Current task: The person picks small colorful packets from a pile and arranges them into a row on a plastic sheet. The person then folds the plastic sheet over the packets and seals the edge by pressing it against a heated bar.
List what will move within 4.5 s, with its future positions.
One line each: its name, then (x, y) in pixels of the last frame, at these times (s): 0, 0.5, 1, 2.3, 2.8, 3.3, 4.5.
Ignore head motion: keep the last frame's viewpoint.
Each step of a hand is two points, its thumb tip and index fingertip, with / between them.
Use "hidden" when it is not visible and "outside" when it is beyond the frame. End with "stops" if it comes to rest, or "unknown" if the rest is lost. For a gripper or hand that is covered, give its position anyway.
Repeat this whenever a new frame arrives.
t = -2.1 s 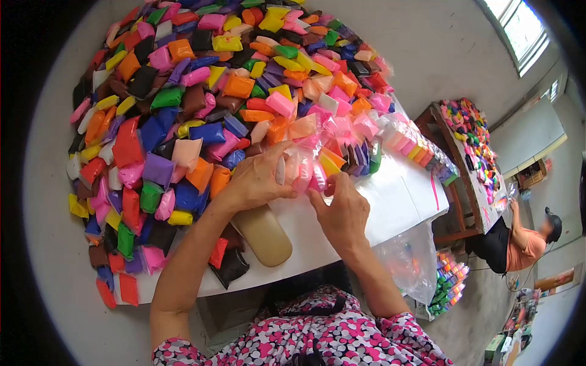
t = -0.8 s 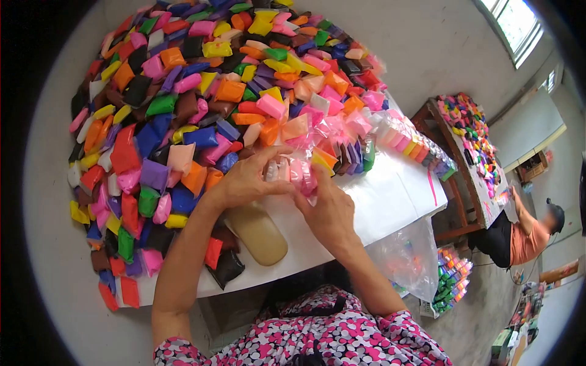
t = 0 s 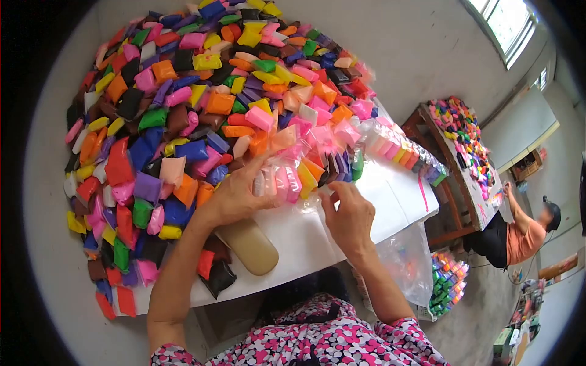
left hand: (278, 206)/(272, 151) (291, 194)/(297, 138) (321, 176)/(316, 158) (320, 182)/(317, 164) (320, 181)/(315, 161) (321, 184)/(321, 150) (276, 208)/(277, 198)
right hand: (322, 195)/(331, 188) (327, 161)/(332, 162) (321, 157)/(327, 158) (336, 177)/(349, 175) (328, 188)/(331, 190) (345, 184)/(359, 183) (346, 195)/(343, 189)

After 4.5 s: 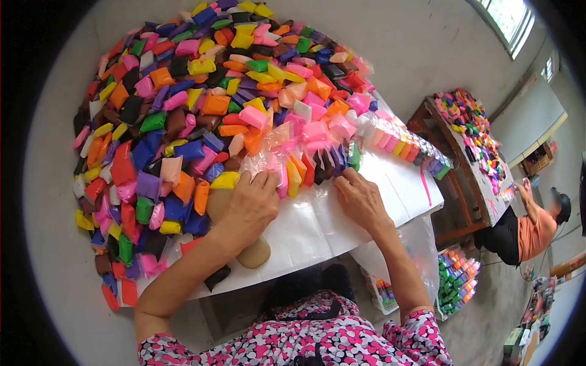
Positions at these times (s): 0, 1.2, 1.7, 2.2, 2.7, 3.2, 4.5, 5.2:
row of colorful packets in clear plastic wrap: (305, 171) (312, 177) (327, 191) (326, 183) (332, 185) (325, 184) (327, 189) (338, 189)
left hand: (268, 203)/(269, 193) (268, 202)/(265, 200) (279, 191)/(273, 186) (314, 185)/(322, 157) (318, 202)/(319, 161) (306, 212)/(314, 167) (322, 209)/(328, 165) (340, 213)/(347, 165)
right hand: (341, 189)/(338, 183) (367, 195)/(365, 187) (376, 189)/(383, 186) (371, 177)/(377, 179) (369, 183)/(378, 166) (323, 201)/(318, 157) (354, 210)/(342, 172) (383, 208)/(373, 162)

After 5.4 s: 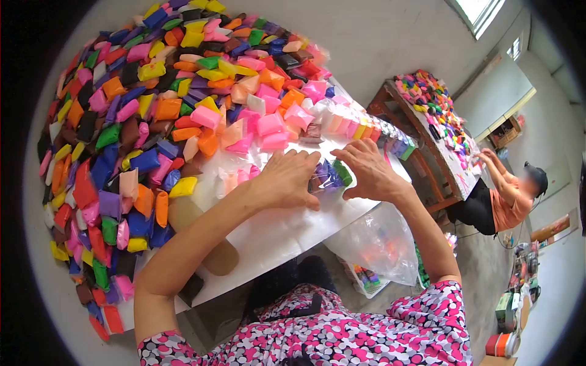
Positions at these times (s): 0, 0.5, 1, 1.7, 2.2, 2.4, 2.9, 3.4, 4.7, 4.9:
row of colorful packets in clear plastic wrap: (307, 180) (307, 181) (283, 183) (281, 183) (277, 183) (273, 183) (272, 184) (274, 187) (287, 186) (281, 185)
left hand: (313, 207)/(313, 158) (313, 202)/(317, 155) (233, 212)/(240, 151) (236, 212)/(234, 157) (227, 209)/(227, 155) (228, 211)/(223, 165) (222, 214)/(221, 174) (226, 218)/(226, 183) (227, 175)/(227, 178) (222, 172)/(223, 174)
right hand: (348, 196)/(331, 151) (341, 197)/(327, 156) (322, 200)/(305, 148) (288, 206)/(267, 158) (278, 210)/(262, 158) (263, 206)/(250, 152) (253, 208)/(235, 155) (241, 216)/(220, 163) (261, 158)/(263, 153) (255, 177)/(258, 167)

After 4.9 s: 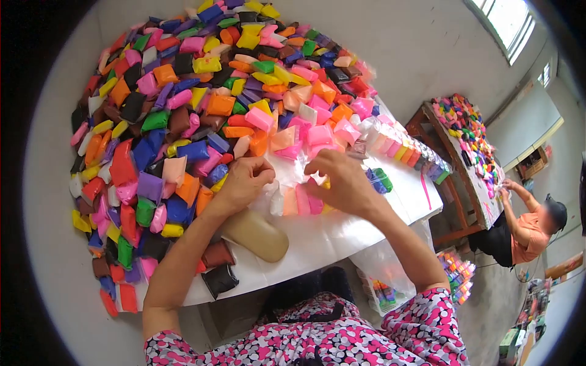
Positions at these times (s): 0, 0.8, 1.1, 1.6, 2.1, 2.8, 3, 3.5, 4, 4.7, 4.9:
row of colorful packets in clear plastic wrap: (328, 194) (329, 194) (328, 194) (331, 198) (331, 198) (332, 197) (333, 197) (332, 195) (337, 199) stops
left hand: (272, 174)/(271, 176) (279, 161)/(276, 167) (261, 154)/(259, 163) (276, 155)/(262, 125) (306, 217)/(313, 185) (320, 219)/(318, 179) (331, 217)/(337, 164) (332, 215)/(335, 162) (335, 223)/(350, 161) (373, 211)/(369, 162) (383, 201)/(371, 166)
right hand: (306, 183)/(310, 174) (308, 199)/(307, 187) (309, 199)/(308, 189) (319, 196)/(316, 172) (333, 225)/(316, 176) (340, 215)/(327, 175) (348, 215)/(336, 170) (357, 212)/(342, 164) (382, 210)/(373, 156) (384, 214)/(389, 169) (399, 182)/(394, 171)

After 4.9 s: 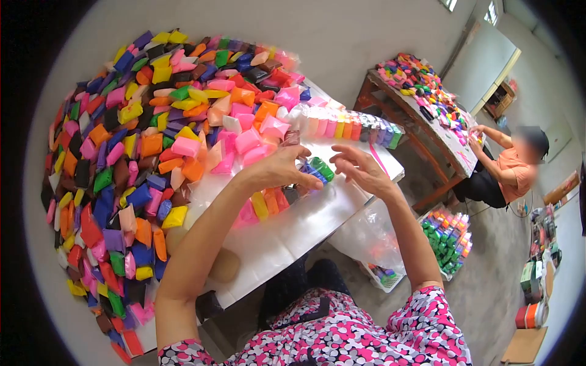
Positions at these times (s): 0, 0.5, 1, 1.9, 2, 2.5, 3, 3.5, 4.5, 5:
left hand: (320, 188)/(306, 155) (322, 194)/(316, 164) (331, 172)/(323, 170) (268, 240)/(274, 184) (266, 239)/(272, 181) (287, 225)/(286, 161) (294, 193)/(289, 162) (312, 208)/(309, 173) (228, 220)/(198, 191) (231, 225)/(225, 204)
right hand: (335, 162)/(332, 152) (314, 146)/(315, 150) (325, 138)/(320, 145) (305, 209)/(299, 160) (310, 213)/(297, 159) (315, 214)/(295, 153) (325, 176)/(319, 159) (318, 171)/(322, 165) (321, 203)/(319, 141) (324, 199)/(321, 136)

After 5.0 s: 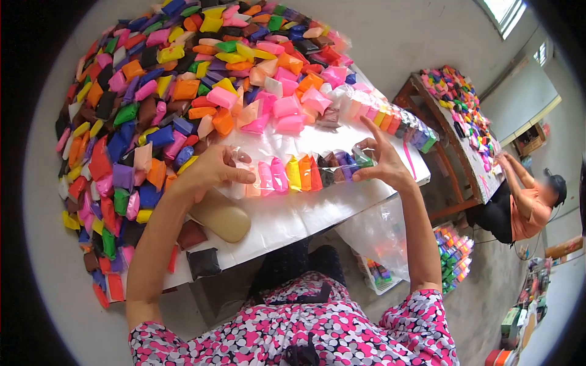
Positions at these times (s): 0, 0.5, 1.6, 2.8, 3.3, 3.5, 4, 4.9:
row of colorful packets in clear plastic wrap: (307, 174) (317, 170) (318, 175) (317, 177) (316, 172) (315, 170) (319, 174) (324, 173)
left hand: (253, 184)/(250, 163) (263, 191)/(258, 149) (262, 197)/(261, 153) (291, 206)/(299, 178) (293, 188)/(303, 152) (292, 187)/(305, 147) (311, 193)/(321, 149) (329, 189)/(334, 151)
right hand: (353, 181)/(362, 119) (355, 187)/(409, 125) (357, 196)/(365, 147) (357, 195)/(362, 169) (313, 186)/(318, 151) (313, 184)/(320, 157) (351, 188)/(350, 152) (355, 183)/(356, 155)

